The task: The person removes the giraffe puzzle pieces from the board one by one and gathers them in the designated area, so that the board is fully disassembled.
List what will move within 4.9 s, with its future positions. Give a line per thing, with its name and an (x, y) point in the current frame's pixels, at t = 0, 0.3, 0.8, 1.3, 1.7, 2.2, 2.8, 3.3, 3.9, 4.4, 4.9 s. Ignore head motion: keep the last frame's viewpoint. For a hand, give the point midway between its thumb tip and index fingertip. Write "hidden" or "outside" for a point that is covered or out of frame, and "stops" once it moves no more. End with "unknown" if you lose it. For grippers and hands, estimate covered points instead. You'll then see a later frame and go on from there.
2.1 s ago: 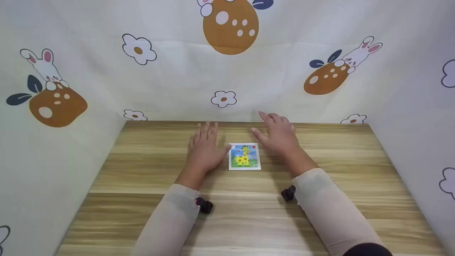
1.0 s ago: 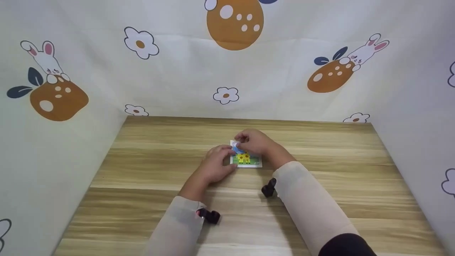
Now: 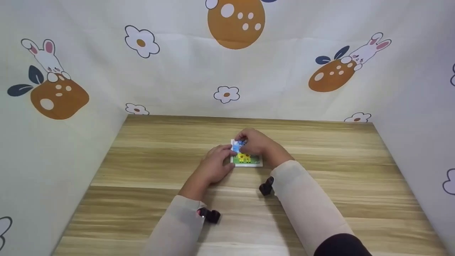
blue sky corner puzzle piece with white cloud: (238, 145) (239, 144) (255, 134) (270, 133) (272, 138) (272, 140) hidden hidden (272, 139) stops
right hand: (235, 148) (236, 147) (253, 136) (269, 136) (272, 139) (272, 140) (259, 140) (242, 145) (240, 151) (239, 152) (242, 149)

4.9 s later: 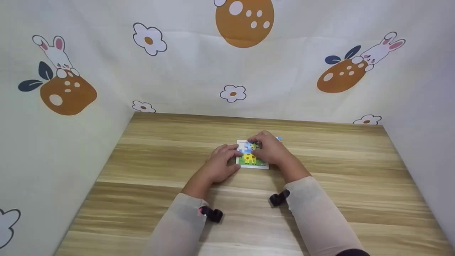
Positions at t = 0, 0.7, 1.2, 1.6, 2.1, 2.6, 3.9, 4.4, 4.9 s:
giraffe head puzzle piece: (252, 146) (253, 148) (274, 137) (291, 135) (291, 141) hidden (292, 141) stops
right hand: (247, 149) (248, 149) (272, 139) (288, 137) (288, 141) (279, 139) (254, 153) (256, 150) (258, 147)

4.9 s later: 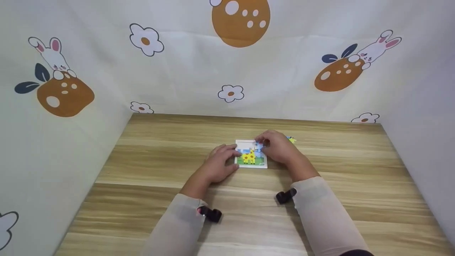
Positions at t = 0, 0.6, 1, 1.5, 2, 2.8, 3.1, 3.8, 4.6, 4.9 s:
blue corner puzzle piece with red sun: (259, 146) (286, 135) (302, 136) (303, 141) stops
right hand: (256, 147) (285, 137) (300, 138) (301, 141) (300, 140) (260, 142) (245, 145) (239, 155) stops

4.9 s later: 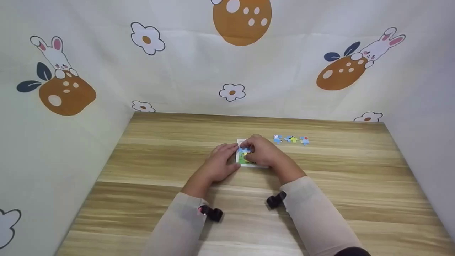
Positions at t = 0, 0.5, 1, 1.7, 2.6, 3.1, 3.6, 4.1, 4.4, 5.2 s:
blue and green edge puzzle piece: (243, 151) (244, 150) (265, 146) (283, 145) (278, 149) hidden hidden hidden hidden hidden
right hand: (240, 155) (243, 152) (263, 148) (281, 147) (278, 151) (260, 149) (249, 149) stops

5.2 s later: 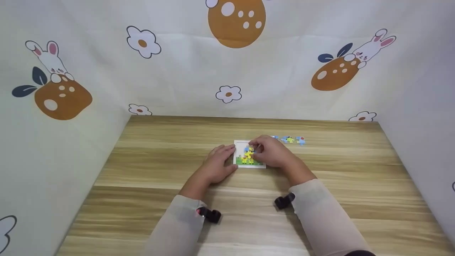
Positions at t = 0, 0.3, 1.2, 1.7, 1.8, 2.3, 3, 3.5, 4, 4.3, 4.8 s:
yellow giraffe body puzzle piece: (249, 151) (257, 148) (288, 146) (289, 149) stops
right hand: (248, 153) (257, 148) (288, 148) (288, 150) (288, 150) (282, 146) (257, 149) (255, 156) (255, 157) (256, 158) (256, 153)

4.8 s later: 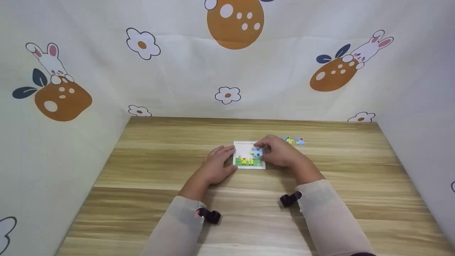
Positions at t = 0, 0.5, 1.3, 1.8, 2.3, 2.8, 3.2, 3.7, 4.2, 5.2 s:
light blue edge puzzle piece: (257, 152) (285, 144) (302, 150) (302, 151) (302, 151) (302, 152) (302, 152) (302, 152) (302, 152) hidden
green and yellow corner puzzle piece: (240, 162) (240, 162) (240, 162) (240, 162) (240, 162) (240, 162) (240, 162) (240, 161) (240, 160) (270, 155)
right hand: (255, 154) (283, 146) (300, 152) (299, 152) (264, 154) (240, 158) (240, 162) (238, 164) (238, 163) (270, 158)

